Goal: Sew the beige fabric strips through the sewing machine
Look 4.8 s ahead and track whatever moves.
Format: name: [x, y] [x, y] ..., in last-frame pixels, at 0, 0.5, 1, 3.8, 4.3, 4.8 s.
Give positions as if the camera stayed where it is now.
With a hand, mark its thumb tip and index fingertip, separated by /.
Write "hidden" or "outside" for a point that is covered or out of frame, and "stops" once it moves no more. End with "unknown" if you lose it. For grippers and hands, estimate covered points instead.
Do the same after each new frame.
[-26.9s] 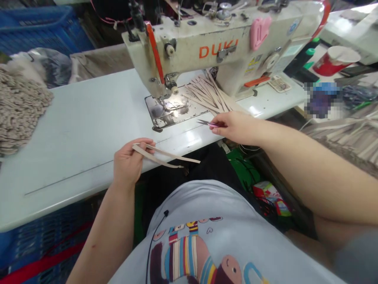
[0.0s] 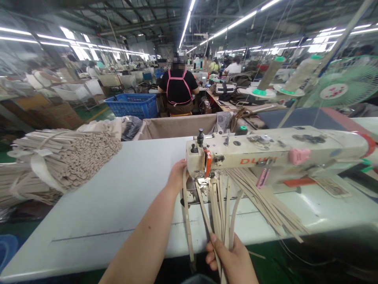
beige fabric strip: [188, 218] [188, 220] [192, 219] hidden [178, 213] [191, 217]
bunch of beige fabric strips: [221, 225] [221, 225] [222, 229] [221, 228] [222, 227] [222, 235]
beige fabric strip: [204, 211] [204, 211] [200, 200] hidden hidden hidden
beige fabric strip: hidden hidden hidden [205, 213] [206, 213] [202, 207]
right hand: [211, 230]/[215, 237] [210, 231]/[214, 236] [217, 236]/[212, 242] [213, 237]/[213, 247] [215, 237]/[214, 247] [220, 246]/[213, 256]

